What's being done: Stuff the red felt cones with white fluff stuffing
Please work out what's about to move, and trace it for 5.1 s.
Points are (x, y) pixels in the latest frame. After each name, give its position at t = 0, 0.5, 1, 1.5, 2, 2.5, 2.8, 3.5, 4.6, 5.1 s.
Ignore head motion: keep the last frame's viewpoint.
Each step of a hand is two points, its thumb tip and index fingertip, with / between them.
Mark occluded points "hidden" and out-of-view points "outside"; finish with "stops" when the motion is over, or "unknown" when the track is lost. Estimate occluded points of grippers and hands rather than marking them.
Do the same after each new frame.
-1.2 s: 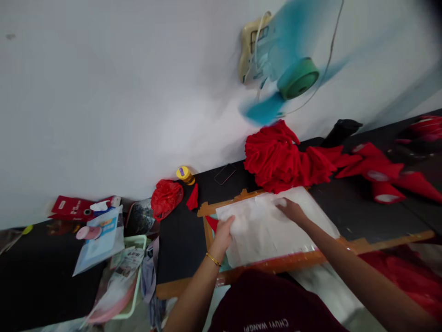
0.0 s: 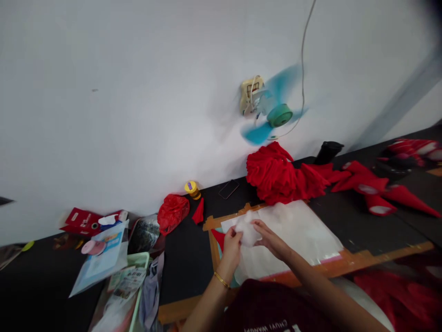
right hand: (253, 227)/(250, 225) (256, 227)/(256, 225) (251, 228)/(251, 228) (252, 224)/(250, 222) (254, 227)/(253, 227) (252, 232)/(252, 231) (260, 227)/(260, 228) (252, 228)/(251, 226) (262, 227)/(259, 223) (261, 234)/(255, 227)

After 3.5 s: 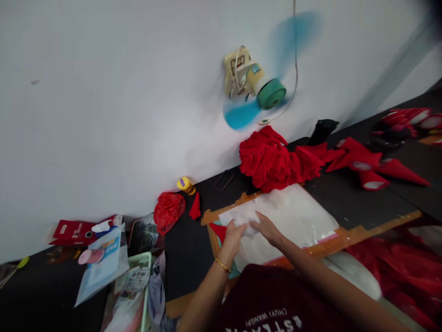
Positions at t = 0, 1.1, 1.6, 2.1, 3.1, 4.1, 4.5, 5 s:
left hand: (248, 223)/(244, 218) (241, 225)/(239, 221) (243, 225)/(241, 221) (244, 223)/(241, 220) (255, 236)/(255, 229) (239, 214)/(250, 216) (244, 222)/(238, 212) (241, 220)/(238, 218)
right hand: (249, 222)/(249, 219) (259, 219)/(256, 215) (259, 226)/(252, 220) (258, 220)/(254, 219) (248, 226)/(243, 227) (254, 222)/(251, 223) (252, 221)/(252, 221) (255, 233)/(253, 215)

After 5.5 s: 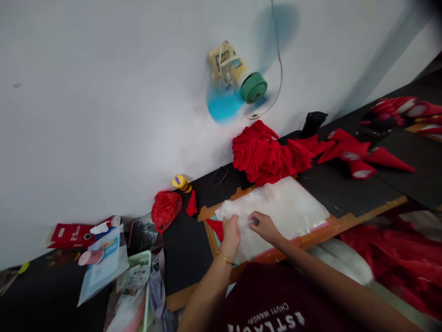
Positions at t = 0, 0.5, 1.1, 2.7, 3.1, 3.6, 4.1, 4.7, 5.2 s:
red felt cone: (217, 228) (217, 228) (217, 228) (217, 228) (217, 221) (222, 217) (216, 208) (199, 221) (182, 227)
wad of white fluff: (240, 218) (232, 213) (227, 220) (252, 237) (256, 237) (237, 230) (239, 225) (224, 223) (215, 221)
right hand: (254, 225)/(249, 224) (250, 208)/(245, 200) (241, 218)/(239, 218) (253, 236)/(247, 231) (252, 233)/(250, 233) (235, 232)/(232, 232) (232, 223)/(229, 221) (211, 226)/(201, 219) (215, 228)/(219, 208)

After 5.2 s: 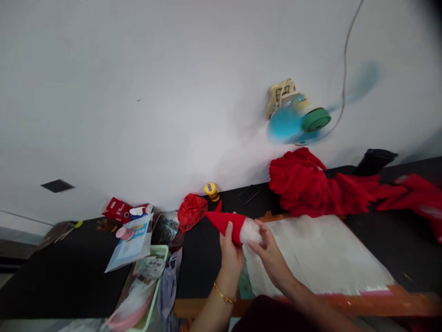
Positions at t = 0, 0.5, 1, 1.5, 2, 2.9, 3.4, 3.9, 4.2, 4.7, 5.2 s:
red felt cone: (229, 225) (242, 228) (239, 229) (236, 229) (232, 225) (247, 229) (245, 230) (253, 232) (252, 235) (243, 232) (259, 238)
wad of white fluff: (250, 232) (261, 248) (261, 240) (258, 237) (251, 233) (262, 248) (264, 248) (270, 253) (270, 253) (258, 244) (273, 261)
left hand: (230, 223)/(230, 214) (248, 230)/(241, 217) (238, 227)/(227, 205) (236, 218)/(230, 213) (230, 215)/(226, 212) (253, 227)/(243, 215) (247, 221)/(242, 213) (269, 237)/(247, 212) (262, 234)/(249, 218) (244, 220)/(239, 215) (274, 246)/(264, 231)
right hand: (251, 239)/(255, 221) (251, 242)/(246, 238) (244, 235)/(239, 227) (245, 237)/(243, 225) (252, 244)/(254, 231) (256, 261)/(252, 263) (265, 262)/(260, 247) (254, 249)/(251, 250) (254, 250)/(250, 248) (266, 262)/(253, 249) (259, 272)/(252, 270)

